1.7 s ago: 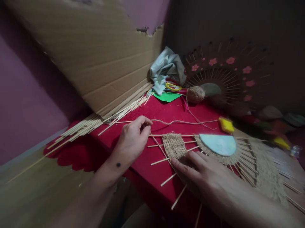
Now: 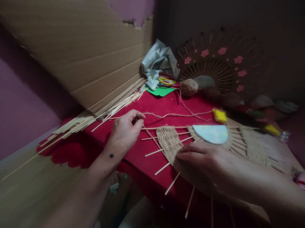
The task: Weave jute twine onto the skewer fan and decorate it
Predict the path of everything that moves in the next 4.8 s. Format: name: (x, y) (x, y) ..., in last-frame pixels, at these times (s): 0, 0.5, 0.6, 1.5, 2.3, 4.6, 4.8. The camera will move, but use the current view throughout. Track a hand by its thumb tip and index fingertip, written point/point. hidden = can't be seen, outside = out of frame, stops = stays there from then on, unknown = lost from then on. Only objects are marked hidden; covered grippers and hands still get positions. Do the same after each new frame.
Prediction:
skewer fan with woven jute band: hidden (212, 141) (213, 142) hidden (220, 155) hidden (210, 167)

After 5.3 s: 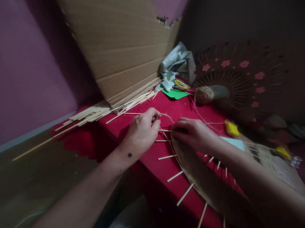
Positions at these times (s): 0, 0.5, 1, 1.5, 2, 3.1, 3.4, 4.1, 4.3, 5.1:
right hand: (174, 134)/(170, 134) (176, 136)/(175, 137) (178, 139)/(175, 139) (178, 139)/(174, 139) (177, 139)/(174, 138) (176, 139)/(172, 137) (177, 139)/(170, 136) (176, 143)/(168, 134) (176, 144)/(168, 134) (177, 145)/(165, 133)

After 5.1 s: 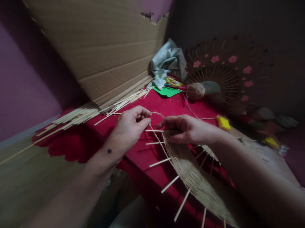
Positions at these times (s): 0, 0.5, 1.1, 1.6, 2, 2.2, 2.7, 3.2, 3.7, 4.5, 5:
skewer fan with woven jute band: (208, 157) (208, 157) (209, 160) (206, 161) (206, 159) (208, 159) (207, 159) (208, 157) (211, 159) (216, 162) (221, 179)
jute twine strand: (158, 114) (158, 114) (159, 117) (162, 115) (172, 112) (176, 111) (171, 117) (159, 124) (159, 128) (181, 140) (219, 150)
left hand: (150, 120)/(152, 117) (150, 119)/(152, 117) (152, 120)/(154, 120) (155, 117)/(155, 118) (165, 116)/(166, 118) (171, 118)/(170, 121) (164, 128)/(162, 131) (148, 135)/(149, 136) (151, 144)/(151, 148) (167, 150)/(167, 151) (160, 154)/(167, 145)
right hand: (168, 142)/(156, 131) (167, 142)/(158, 133) (167, 143)/(162, 135) (165, 140)/(161, 136) (163, 134)/(159, 135) (164, 132)/(161, 133) (164, 132)/(157, 130) (167, 130)/(160, 128) (167, 129)/(160, 128) (190, 120)/(179, 122) (198, 163)/(188, 161)

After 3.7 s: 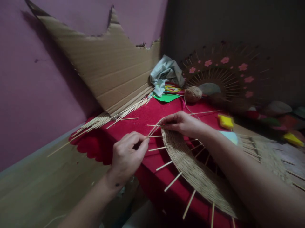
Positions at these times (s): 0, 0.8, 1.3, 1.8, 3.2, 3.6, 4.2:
skewer fan with woven jute band: (203, 152) (209, 155) (213, 170) (218, 162) (215, 158) (215, 157) (217, 161)
jute twine strand: (155, 128) (173, 136) (202, 141) (206, 157) (191, 173) (190, 173) (201, 178)
left hand: (148, 140)/(148, 145) (162, 146)/(165, 148) (157, 150)/(163, 142) (161, 164)/(167, 168) (153, 170)/(156, 166) (154, 167)/(154, 167) (159, 169)/(155, 169)
right hand: (162, 128)/(156, 128) (176, 118)/(169, 121) (183, 152)/(178, 152) (180, 188)/(169, 187) (174, 221)/(173, 220) (173, 221)/(168, 217) (176, 202)/(169, 205)

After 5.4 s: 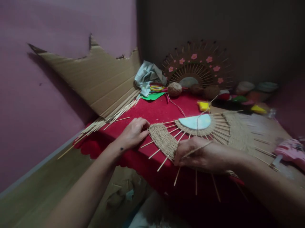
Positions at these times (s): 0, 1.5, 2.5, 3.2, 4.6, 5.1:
skewer fan with woven jute band: (196, 137) (199, 141) (199, 137) (200, 135) (201, 135) (200, 129)
jute twine strand: (200, 148) (218, 172) (244, 163) (238, 163) (223, 146) (216, 134)
left hand: (149, 131)/(149, 129) (171, 165)/(173, 165) (166, 150)/(169, 149) (181, 162)/(189, 161) (175, 157)/(183, 147) (171, 132)/(174, 127)
right hand: (179, 165)/(177, 170) (192, 216)/(180, 212) (206, 163)/(197, 167) (213, 175)/(202, 177) (235, 158)/(228, 161) (207, 146)/(202, 149)

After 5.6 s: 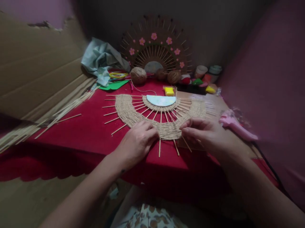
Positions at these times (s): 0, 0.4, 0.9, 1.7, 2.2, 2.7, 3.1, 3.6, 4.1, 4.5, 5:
jute twine strand: (177, 117) (183, 131) (180, 126) (178, 116) (177, 118) (187, 124) (187, 123) (184, 115) (178, 115) (176, 119) (191, 118)
left hand: (158, 135)/(157, 141) (157, 137)/(157, 141) (158, 137)/(158, 140) (166, 132)/(173, 125) (162, 131)/(167, 127) (174, 142)/(179, 142) (173, 143)/(178, 142) (170, 135)/(173, 122) (149, 136)/(158, 129) (169, 137)/(171, 138) (169, 140)/(172, 142)
right hand: (181, 131)/(181, 132) (186, 154)/(189, 163) (192, 141)/(193, 148) (187, 124)/(187, 127) (184, 129)/(183, 131) (196, 144)/(198, 150) (197, 138)/(197, 142) (194, 127)/(193, 130) (176, 134)/(177, 135) (176, 134)/(177, 135) (201, 143)/(204, 148)

